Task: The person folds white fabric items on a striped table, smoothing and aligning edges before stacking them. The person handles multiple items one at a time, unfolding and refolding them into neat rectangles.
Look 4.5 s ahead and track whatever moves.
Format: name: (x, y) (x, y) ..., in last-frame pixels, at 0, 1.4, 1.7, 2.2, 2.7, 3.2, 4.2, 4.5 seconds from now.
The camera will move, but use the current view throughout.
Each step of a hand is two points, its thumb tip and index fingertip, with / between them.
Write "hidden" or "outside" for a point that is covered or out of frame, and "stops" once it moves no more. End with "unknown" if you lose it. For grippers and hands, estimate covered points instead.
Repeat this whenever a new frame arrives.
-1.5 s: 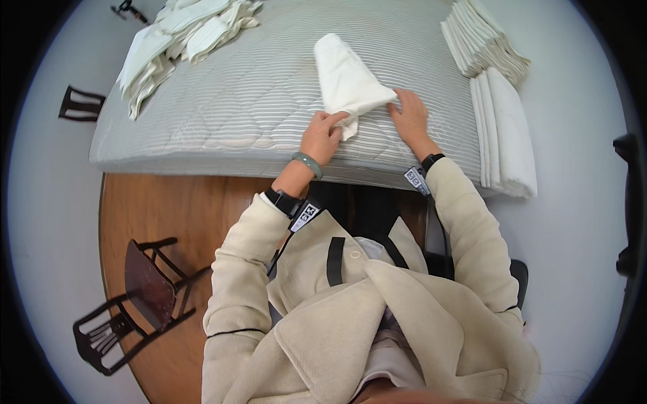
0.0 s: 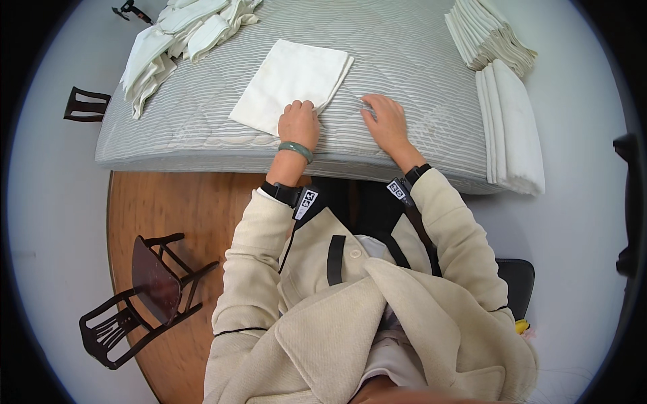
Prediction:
white fabric pillowcase: (293, 85) (334, 108) (317, 101) (328, 89) (327, 73) (354, 35) (361, 135) (356, 134)
left hand: (313, 113)/(310, 110) (318, 105)/(320, 106) (246, 114)/(256, 102) (203, 102)/(206, 87) (132, 26)/(144, 23) unknown
right hand: (363, 111)/(364, 100) (371, 108)/(371, 98) (378, 104)/(378, 93) (441, 68)/(446, 52) (508, 19)/(508, 13) unknown

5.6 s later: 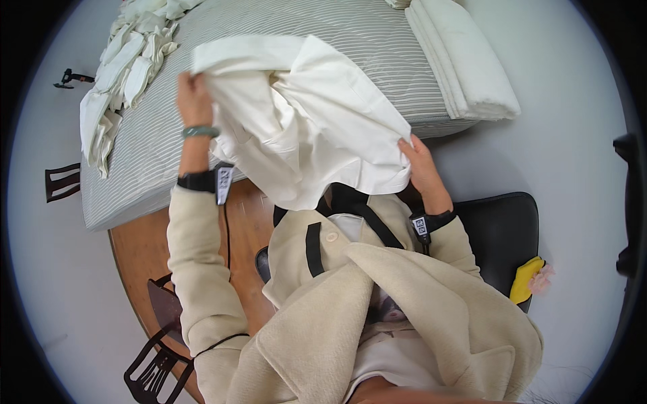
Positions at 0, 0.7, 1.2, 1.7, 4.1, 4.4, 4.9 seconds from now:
white fabric pillowcase: (303, 121) (358, 144) (312, 185) (295, 201) (263, 93) (262, 44) (285, 43)
left hand: (199, 75)/(197, 79) (175, 182)/(173, 189) (337, 220)/(334, 183) (293, 230)/(299, 204) unknown
right hand: (399, 142)/(392, 133) (531, 170)/(529, 145) (324, 207)/(309, 188) (297, 200)/(290, 207) unknown

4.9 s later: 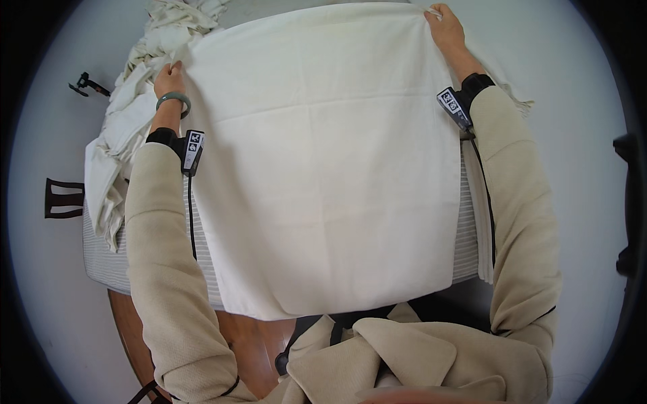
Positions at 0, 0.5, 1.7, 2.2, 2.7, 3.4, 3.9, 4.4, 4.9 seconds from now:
white fabric pillowcase: (321, 162) (311, 163) (309, 210) (309, 210) (302, 208) (304, 222) (302, 229) (298, 234) (303, 234)
left hand: (179, 60)/(177, 66) (185, 81)/(184, 85) (233, 310)/(226, 306) (242, 282)/(243, 278) (229, 283)/(232, 280) (235, 286)/(238, 282) (238, 293)/(246, 285) (232, 305)/(227, 298) (234, 331)/(233, 325)
right hand: (429, 14)/(436, 9) (379, 18)/(385, 12) (418, 257)/(421, 247) (397, 279)/(408, 262) (398, 266)/(410, 253) (412, 271)/(415, 267) (411, 281)/(408, 278) (412, 292)/(406, 287) (412, 297)/(410, 292)

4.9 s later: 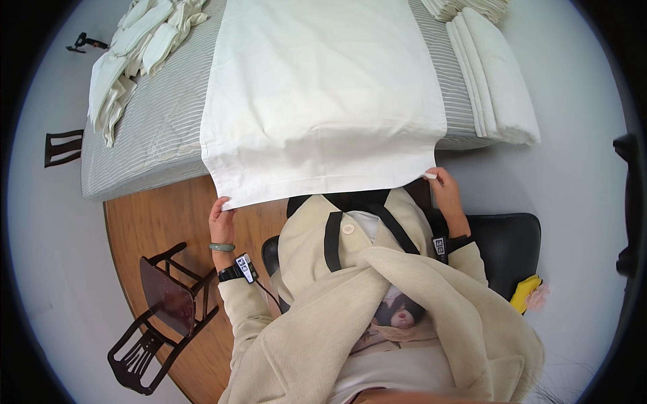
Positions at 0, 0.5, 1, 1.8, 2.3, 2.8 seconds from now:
white fabric pillowcase: (323, 86) (326, 91) (337, 140) (318, 68) (323, 71) (328, 71)
left hand: (226, 208)/(226, 198) (194, 199)/(196, 193) (170, 262)/(178, 255) (155, 62)/(160, 62) (208, 39)/(209, 45) (195, 112)/(195, 106)
right hand: (431, 177)/(429, 172) (460, 150)/(456, 147) (484, 188)/(479, 187) (462, 24)/(457, 30) (416, 15)/(420, 19) (439, 76)/(438, 71)

